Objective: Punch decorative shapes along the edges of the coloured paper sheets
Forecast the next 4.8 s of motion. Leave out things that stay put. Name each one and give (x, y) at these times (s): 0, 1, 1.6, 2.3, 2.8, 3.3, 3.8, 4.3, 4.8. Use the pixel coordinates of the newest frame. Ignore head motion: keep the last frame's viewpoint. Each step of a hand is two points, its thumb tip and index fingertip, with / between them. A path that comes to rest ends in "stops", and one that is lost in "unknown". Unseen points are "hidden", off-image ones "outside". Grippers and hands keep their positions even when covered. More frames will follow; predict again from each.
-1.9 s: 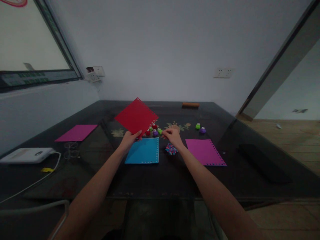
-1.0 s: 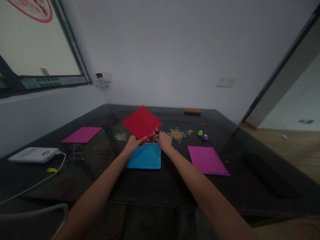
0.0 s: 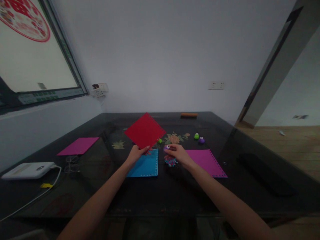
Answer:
red paper sheet: (146, 131) (161, 132) (161, 132) (162, 132) (163, 132) (164, 132) (166, 134) stops
purple craft punch: (167, 149) (175, 149) (175, 149) (176, 148) (175, 149) stops
left hand: (151, 146)/(151, 148) (166, 148)/(166, 149) (165, 148)/(166, 149) (166, 149)/(166, 148) (166, 149)/(166, 149) (168, 150)/(167, 150) (169, 152)/(169, 153) stops
right hand: (164, 150)/(165, 148) (173, 151)/(174, 147) stops

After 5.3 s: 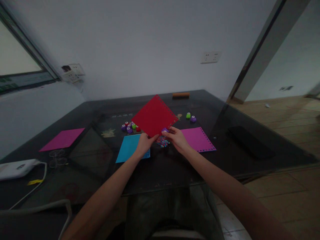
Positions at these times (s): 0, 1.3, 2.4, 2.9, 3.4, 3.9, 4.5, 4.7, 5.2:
red paper sheet: (155, 117) (156, 117) (156, 117) (155, 117) (153, 117) (150, 115) stops
right hand: (162, 133)/(164, 129) (162, 133)/(164, 128) (163, 133)/(164, 127) (163, 132)/(164, 127) (163, 133)/(164, 129) (163, 132)/(163, 129) (170, 125)/(166, 132) (170, 124)/(165, 133) (167, 126)/(167, 135)

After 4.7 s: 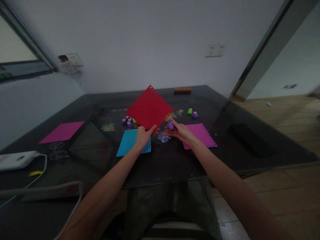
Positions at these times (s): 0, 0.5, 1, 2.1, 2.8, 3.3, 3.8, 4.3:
red paper sheet: (150, 109) (152, 109) (152, 110) (153, 110) (151, 110) (153, 112) (157, 112) (158, 113)
purple craft punch: (170, 125) (168, 128) (167, 127) (168, 127) (172, 120) (193, 102) (189, 113) (189, 115)
right hand: (172, 120)/(166, 128) (168, 121)/(168, 130) (166, 122)/(168, 129) (168, 120)/(169, 128) (169, 122)/(171, 117) (189, 105)/(191, 101) (188, 115)/(187, 112) (189, 115)/(189, 110)

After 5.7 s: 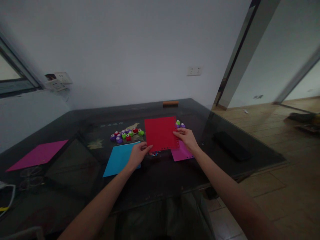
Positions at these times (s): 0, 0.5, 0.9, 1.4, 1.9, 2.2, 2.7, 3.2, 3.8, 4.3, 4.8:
red paper sheet: (162, 134) (164, 134) (172, 133) (187, 138) (185, 145) stops
left hand: (154, 146)/(154, 146) (153, 145)/(147, 134) (158, 152)/(159, 148) (171, 155)/(174, 153) (173, 159)/(177, 152) (174, 160)/(177, 153) (175, 162)/(179, 158) (177, 166)/(181, 161) (177, 167)/(181, 162) (177, 170)/(181, 162) (177, 170)/(181, 162)
right hand: (173, 133)/(174, 132) (174, 133)/(175, 131) (184, 130)/(185, 128) (197, 139)/(198, 135) (193, 142)/(194, 138) (193, 142)/(194, 138) (196, 139)/(196, 137) (194, 142)/(193, 138) (189, 134)/(188, 133) (185, 133)/(185, 134) (185, 133)/(185, 133)

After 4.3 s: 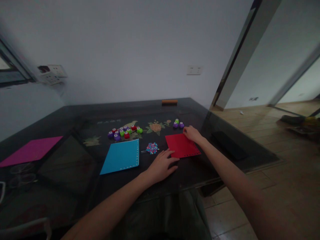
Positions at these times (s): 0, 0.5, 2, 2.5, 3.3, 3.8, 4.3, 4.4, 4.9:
bright blue paper sheet: (122, 155) (122, 155) (122, 155) (122, 155) (120, 155) (126, 148) (150, 132) (152, 127) (152, 128)
left hand: (176, 168)/(180, 160) (176, 168)/(179, 160) (114, 140)/(115, 138) (120, 150)/(119, 143) (120, 151)/(120, 142) (117, 136)/(117, 132) (142, 135)/(141, 141) stops
right hand: (184, 132)/(183, 132) (184, 131)/(183, 132) (142, 132)/(140, 132) (131, 151)/(135, 140) (132, 150)/(131, 139) (137, 139)/(137, 136) (160, 128)/(159, 127) (162, 129)/(161, 129) (161, 136)/(160, 135)

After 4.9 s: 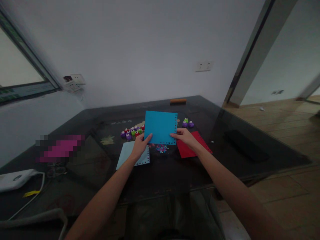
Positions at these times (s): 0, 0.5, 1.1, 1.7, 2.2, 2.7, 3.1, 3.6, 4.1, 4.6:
bright blue paper sheet: (161, 127) (162, 128) (163, 130) (164, 131) (165, 130) (166, 128) stops
left hand: (153, 134)/(152, 139) (154, 135)/(155, 138) (156, 137)/(156, 140) (157, 138)/(156, 142) (157, 137)/(156, 141) (148, 133)/(150, 136) (124, 133)/(126, 130) (118, 135)/(120, 133) (125, 132)/(126, 131) (128, 134)/(127, 130)

